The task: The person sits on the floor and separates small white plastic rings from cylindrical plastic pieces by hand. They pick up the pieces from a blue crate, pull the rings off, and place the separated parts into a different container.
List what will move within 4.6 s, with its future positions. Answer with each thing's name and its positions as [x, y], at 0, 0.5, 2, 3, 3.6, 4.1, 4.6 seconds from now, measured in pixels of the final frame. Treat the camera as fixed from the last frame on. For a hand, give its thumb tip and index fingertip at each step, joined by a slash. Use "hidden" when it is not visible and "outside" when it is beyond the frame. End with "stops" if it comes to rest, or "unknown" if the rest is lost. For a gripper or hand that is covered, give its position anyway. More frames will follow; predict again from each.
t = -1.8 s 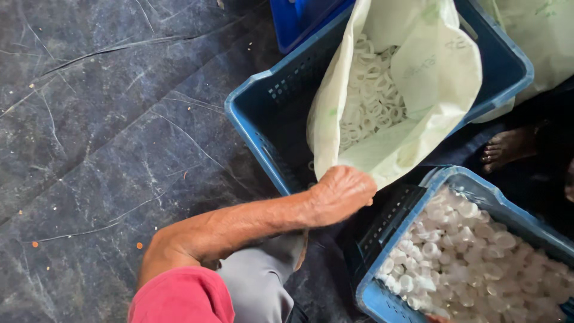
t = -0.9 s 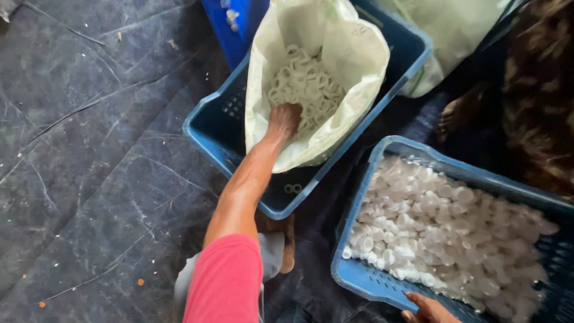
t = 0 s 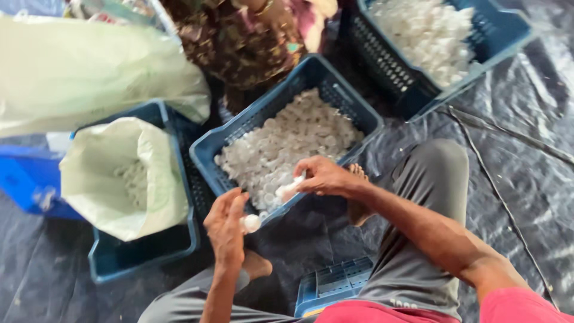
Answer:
white cylindrical plastic piece: [250, 223] [252, 202] [262, 205] [255, 201] [260, 205] [258, 204] [263, 203]
white plastic rings: [289, 189] [359, 136] [294, 210] [292, 210] stops
left hand: [238, 200]/[239, 193] [246, 206]/[242, 189] [273, 205]/[252, 196] [238, 191]/[238, 204] [246, 194]/[244, 206] [240, 192]/[241, 201] [246, 190]/[248, 201]
right hand: [296, 185]/[294, 179] [353, 109]/[347, 113] [271, 184]/[272, 201] [269, 193]/[261, 187] [262, 201]/[257, 196] [265, 207]/[261, 194] [267, 206]/[264, 195]

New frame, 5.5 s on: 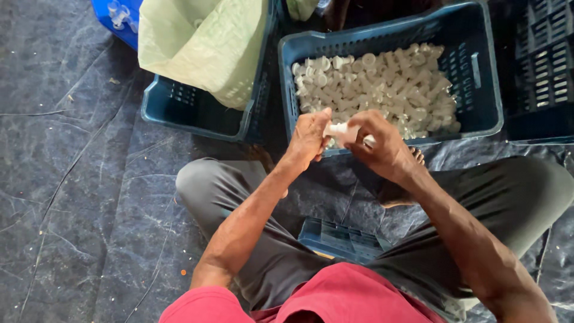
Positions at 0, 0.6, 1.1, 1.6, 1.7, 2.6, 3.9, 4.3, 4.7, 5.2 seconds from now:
white cylindrical plastic piece: [340, 133] [340, 127] [537, 78] hidden hidden hidden hidden hidden hidden hidden
white plastic rings: [369, 141] [377, 148] [508, 123] [470, 128] [474, 118] hidden hidden [366, 137] [373, 141] [376, 144]
white cylindrical plastic piece: hidden hidden hidden hidden hidden hidden [343, 125] [348, 127] [356, 129] [337, 128]
left hand: [328, 109]/[331, 130] [322, 105]/[326, 118] [334, 117]/[333, 116] [333, 107]/[335, 110] [323, 98]/[328, 102] [299, 78]/[308, 85] [337, 108]/[335, 122] [345, 114]/[338, 123] [351, 118]/[343, 125] [333, 110]/[332, 124]
right hand: [349, 146]/[353, 124] [364, 128]/[359, 122] [537, 93]/[521, 93] [481, 98]/[469, 95] [492, 88]/[482, 91] [341, 111]/[337, 105] [348, 136]/[347, 114] [356, 135]/[354, 121] [359, 133]/[354, 121] [346, 138]/[346, 122]

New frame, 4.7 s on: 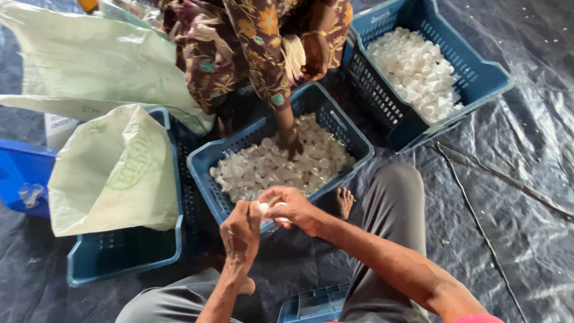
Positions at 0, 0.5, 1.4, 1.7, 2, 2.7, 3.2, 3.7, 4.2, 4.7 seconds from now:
white plastic rings: [281, 212] [283, 214] [288, 217] [296, 194] [307, 186] hidden hidden hidden hidden hidden
white cylindrical plastic piece: [264, 209] [252, 214] [270, 224] [260, 220] [245, 213] [208, 206] [326, 177] hidden hidden hidden
left hand: [254, 204]/[252, 211] [246, 200]/[251, 212] [263, 217]/[268, 230] [250, 211]/[260, 228] [242, 213]/[241, 218] [208, 205]/[201, 205] [259, 219]/[242, 196] [235, 217]/[229, 210] [229, 203]/[223, 200] [229, 200]/[222, 198]
right hand: [266, 211]/[261, 204] [258, 220]/[253, 208] [278, 235]/[268, 214] [289, 205]/[283, 187] [303, 166]/[290, 174] [120, 154]/[134, 152] [332, 174]/[329, 167] [528, 277]/[541, 264] outside outside

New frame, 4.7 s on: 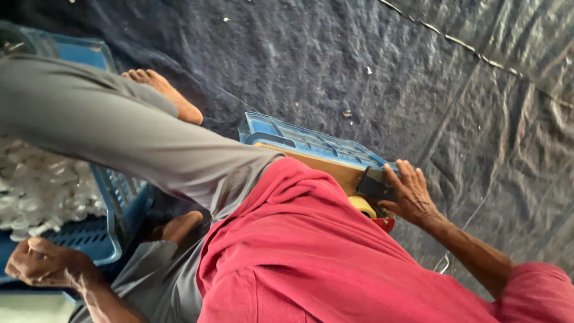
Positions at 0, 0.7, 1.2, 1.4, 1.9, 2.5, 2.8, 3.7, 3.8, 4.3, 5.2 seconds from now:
black smartphone: [377, 184] [402, 160] outside outside outside hidden hidden hidden hidden hidden hidden
white cylindrical plastic piece: hidden hidden hidden hidden hidden hidden [43, 183] [5, 251] outside [22, 249] [30, 241]
left hand: [37, 246]/[38, 247] [13, 249]/[3, 245] outside outside [33, 253]/[36, 249] [47, 169]/[18, 162] [48, 184]/[28, 182] [7, 250]/outside [7, 258]/[5, 256] [37, 254]/[31, 260] [47, 246]/[40, 255]
right hand: [383, 205]/[390, 165] [400, 165]/[401, 132] outside outside outside outside outside [30, 251]/[23, 249] [29, 248]/[19, 253] [31, 246]/[33, 239] [31, 246]/[25, 237]

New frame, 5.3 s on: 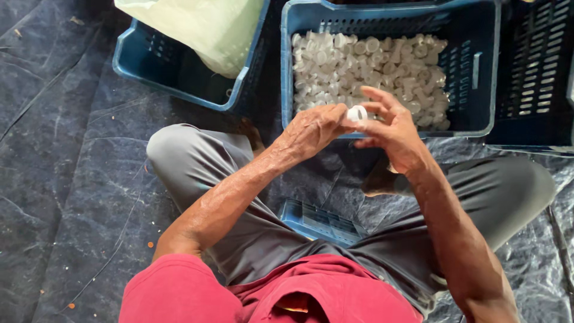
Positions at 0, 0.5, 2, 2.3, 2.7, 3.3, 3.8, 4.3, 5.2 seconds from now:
white cylindrical plastic piece: [356, 115] [340, 98] [365, 103] [369, 121] [366, 129] [363, 123] [362, 124] [362, 128] outside
left hand: [350, 130]/[339, 121] [343, 115]/[331, 97] [353, 118]/[349, 87] [362, 132]/[350, 124] [360, 138]/[351, 126] [356, 131]/[342, 121] [354, 135]/[343, 123] [354, 138]/[341, 125] outside
right hand: [365, 119]/[363, 107] [378, 100]/[371, 104] [366, 108]/[368, 94] [367, 129]/[372, 111] [370, 141]/[375, 117] [379, 110]/[367, 111] [372, 126]/[370, 115] [375, 125]/[368, 116] [567, 103]/[549, 105]

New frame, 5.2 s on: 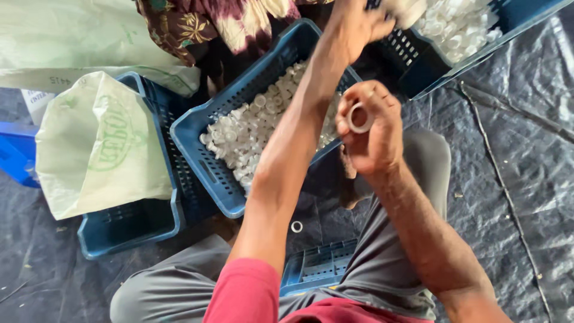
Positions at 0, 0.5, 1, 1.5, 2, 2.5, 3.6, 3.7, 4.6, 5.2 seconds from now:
white plastic ring: [360, 118] [385, 113] [355, 118] [300, 159] [279, 182] hidden [290, 190] [288, 186] [291, 168] [293, 153]
white cylindrical plastic piece: hidden hidden hidden [244, 149] [247, 171] [251, 172] [249, 184] [250, 184] [252, 180] [276, 169]
left hand: [373, 2]/outside [252, 147]/[255, 145] [285, 142]/[285, 135] [247, 152]/[240, 145] [242, 177]/[240, 169] [232, 161]/[241, 169] [229, 170]/[237, 181] [231, 171]/[238, 182] [234, 164]/[249, 175] [276, 162]/[278, 162]
right hand: [358, 88]/[350, 97] [392, 79]/[380, 90] [357, 88]/[350, 100] [278, 127]/[272, 144] [258, 166]/[252, 165] [252, 180]/[248, 169] [265, 178]/[256, 160] [266, 164]/[257, 167] [257, 189]/[248, 173] [287, 131]/[286, 139]

